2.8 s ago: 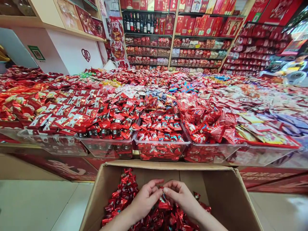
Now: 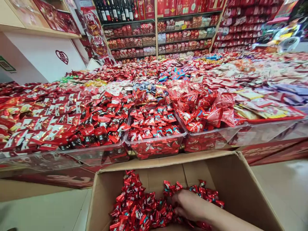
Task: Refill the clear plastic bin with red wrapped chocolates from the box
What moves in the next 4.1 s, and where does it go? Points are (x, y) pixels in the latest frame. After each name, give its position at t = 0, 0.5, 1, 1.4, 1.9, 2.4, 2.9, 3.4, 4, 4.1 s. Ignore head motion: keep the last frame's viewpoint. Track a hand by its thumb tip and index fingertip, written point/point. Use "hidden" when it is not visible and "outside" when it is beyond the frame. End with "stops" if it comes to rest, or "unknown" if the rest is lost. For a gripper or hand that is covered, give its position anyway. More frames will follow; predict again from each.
handful of red wrapped chocolates: hidden (131, 186) (151, 194) (155, 196) (155, 198) (154, 198) (154, 198) (150, 193) (149, 199) (150, 199)
red and blue wrapped chocolate: hidden hidden hidden (161, 180) (163, 182) (161, 182) (161, 138) hidden hidden hidden

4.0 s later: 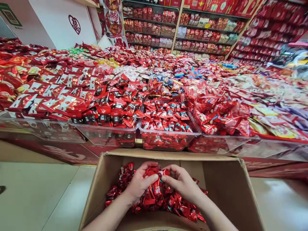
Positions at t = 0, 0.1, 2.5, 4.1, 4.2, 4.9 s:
red wrapped chocolate: hidden hidden hidden (158, 131) (154, 110) (144, 112)
left hand: (158, 175)/(156, 164) (157, 173)/(156, 165) (153, 170)/(152, 167) unknown
right hand: (164, 178)/(163, 174) (165, 174)/(164, 172) (170, 185)/(164, 179) (165, 139)/(157, 133) (156, 112)/(154, 112) (148, 116)/(148, 117)

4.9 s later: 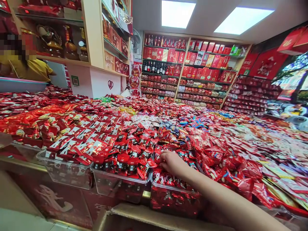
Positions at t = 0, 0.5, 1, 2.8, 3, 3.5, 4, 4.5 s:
red wrapped chocolate: hidden hidden outside (166, 137) (163, 147) hidden hidden hidden
right hand: (162, 165)/(162, 166) outside outside (167, 145)/(166, 146) (165, 150)/(165, 151) (171, 208)/(167, 205) outside outside

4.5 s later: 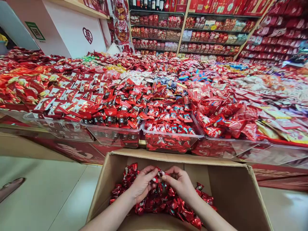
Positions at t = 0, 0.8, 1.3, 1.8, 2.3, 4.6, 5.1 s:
red wrapped chocolate: (161, 175) (165, 167) (155, 118) hidden hidden hidden hidden
left hand: (158, 171)/(157, 170) (155, 189)/(159, 174) (155, 187)/(157, 175) unknown
right hand: (164, 177)/(165, 176) (172, 160)/(167, 158) (159, 119)/(156, 120) (155, 163)/(150, 165) unknown

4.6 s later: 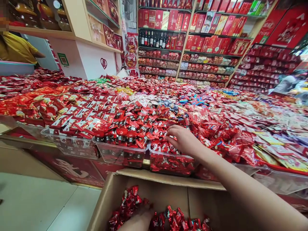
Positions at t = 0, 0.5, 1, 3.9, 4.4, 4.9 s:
handful of red wrapped chocolates: hidden (157, 221) (160, 206) hidden hidden hidden
left hand: outside/(159, 213) outside/(160, 224) (162, 201)/(163, 198) unknown
right hand: (168, 138)/(167, 140) outside/(155, 220) (166, 205)/(165, 201) unknown

